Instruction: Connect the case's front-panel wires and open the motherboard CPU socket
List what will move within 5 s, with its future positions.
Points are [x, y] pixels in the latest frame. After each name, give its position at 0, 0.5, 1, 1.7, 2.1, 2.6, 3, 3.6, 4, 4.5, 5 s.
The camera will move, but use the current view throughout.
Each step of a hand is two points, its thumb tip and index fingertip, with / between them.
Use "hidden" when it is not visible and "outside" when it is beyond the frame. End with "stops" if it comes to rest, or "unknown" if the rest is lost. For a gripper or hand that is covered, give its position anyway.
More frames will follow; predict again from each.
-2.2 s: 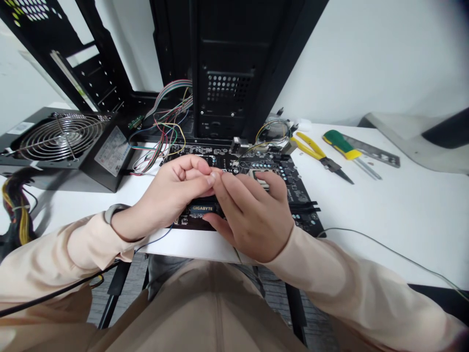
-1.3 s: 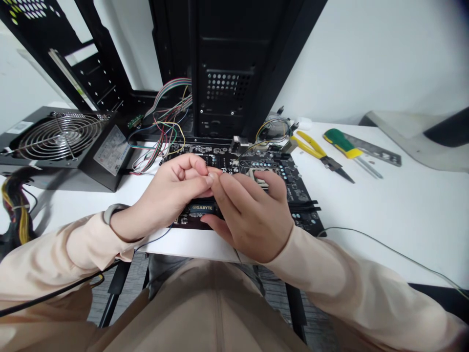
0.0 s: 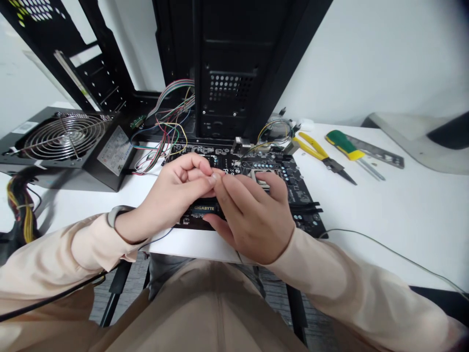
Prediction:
left hand: [223, 178]/[210, 176] [227, 184]/[209, 179] [223, 200]/[224, 196] [210, 202]/[214, 210] [209, 191]/[210, 204] [211, 204]/[219, 211] [215, 207]/[221, 216] [212, 208]/[217, 219] [213, 203]/[215, 209] [194, 166]/[187, 176] [176, 158]/[180, 168]
right hand: [205, 213]/[210, 179] [218, 205]/[213, 193] [227, 199]/[229, 201] [221, 203]/[218, 213] [226, 207]/[214, 211] [234, 214]/[222, 217] [233, 219]/[222, 219] [232, 220]/[217, 221] [229, 213]/[223, 217] [244, 189]/[261, 203] [208, 173]/[227, 187]

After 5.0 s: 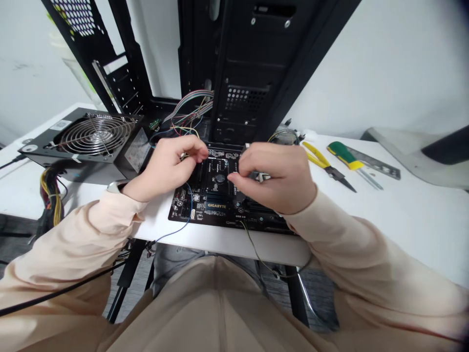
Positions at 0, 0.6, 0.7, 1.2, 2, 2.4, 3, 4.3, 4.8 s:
left hand: [197, 158]/[200, 167] [232, 160]/[234, 174] [223, 159]/[235, 165] [230, 167]/[226, 181] [232, 180]/[223, 188] [228, 159]/[215, 176] [224, 169]/[225, 177] [222, 193]/[228, 202] [221, 198]/[227, 208]
right hand: [230, 171]/[245, 185] [243, 187]/[226, 189] [232, 188]/[217, 184] [225, 193]/[211, 186] [228, 192]/[210, 181] [230, 186]/[210, 167] [233, 186]/[212, 172] [235, 208]/[218, 201] [239, 216]/[219, 205]

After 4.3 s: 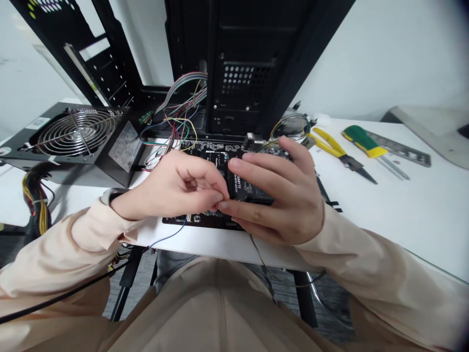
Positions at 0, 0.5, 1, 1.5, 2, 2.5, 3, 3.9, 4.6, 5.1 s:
left hand: [217, 195]/[225, 207] [216, 201]/[224, 213] [217, 201]/[222, 215] [223, 203]/[226, 214] [214, 200]/[222, 215] [217, 204]/[220, 217] [215, 206]/[223, 220] [216, 203]/[220, 213] [214, 195]/[203, 204] [229, 223]/[222, 245]
right hand: [234, 211]/[212, 206] [239, 221]/[214, 210] [241, 232]/[213, 217] [244, 240]/[217, 218] [244, 236]/[219, 216] [244, 235]/[216, 221] [243, 238]/[219, 219] [238, 229]/[215, 212] [238, 226]/[211, 214] [258, 197]/[248, 171]

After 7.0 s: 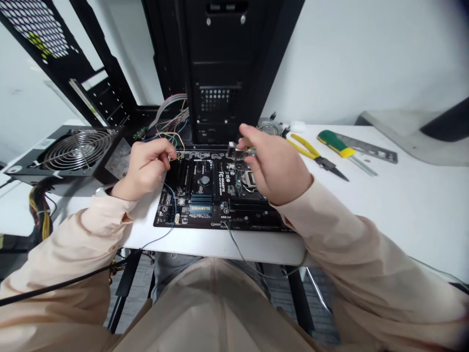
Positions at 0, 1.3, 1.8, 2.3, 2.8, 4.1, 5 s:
left hand: [161, 167]/[172, 164] [201, 183]/[207, 177] [201, 186]/[204, 180] [205, 181]/[212, 162] [198, 236]/[237, 230] [209, 228]/[236, 224] [205, 230]/[235, 234]
right hand: [248, 154]/[230, 131] [214, 190]/[196, 172] [214, 191]/[195, 175] [242, 201]/[234, 184] [227, 207]/[214, 229] [244, 200]/[226, 231] [243, 203]/[214, 230]

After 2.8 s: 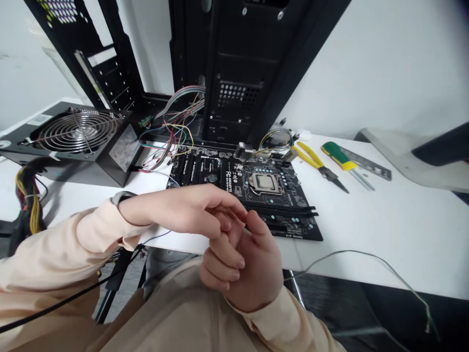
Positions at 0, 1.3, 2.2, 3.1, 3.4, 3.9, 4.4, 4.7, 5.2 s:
left hand: [211, 237]/[250, 234] [222, 229]/[252, 228] [217, 231]/[252, 238] [216, 228]/[239, 240] [226, 230]/[250, 233] [218, 231]/[252, 237] [226, 237]/[259, 227] [224, 236]/[257, 224] [217, 177]/[203, 185]
right hand: [243, 209]/[231, 232] [262, 204]/[243, 235] [261, 207]/[231, 232] [263, 209]/[231, 238] [266, 207]/[236, 234] [268, 210]/[233, 233] [265, 201]/[248, 237] [268, 200]/[248, 235] unknown

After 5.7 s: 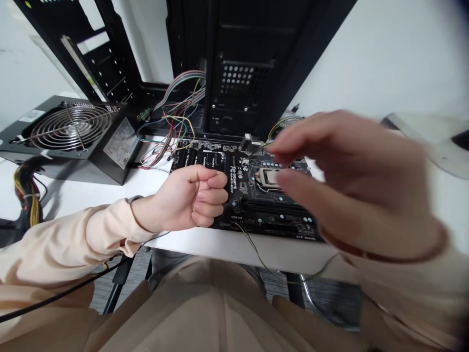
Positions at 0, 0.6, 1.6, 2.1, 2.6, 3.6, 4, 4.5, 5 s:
left hand: [219, 178]/[201, 185] [239, 182]/[196, 206] [236, 183]/[202, 210] [235, 175]/[200, 209] [231, 180]/[221, 207] [211, 161]/[186, 160] [177, 126]/[166, 130] [192, 165]/[187, 168] [200, 165]/[202, 159]

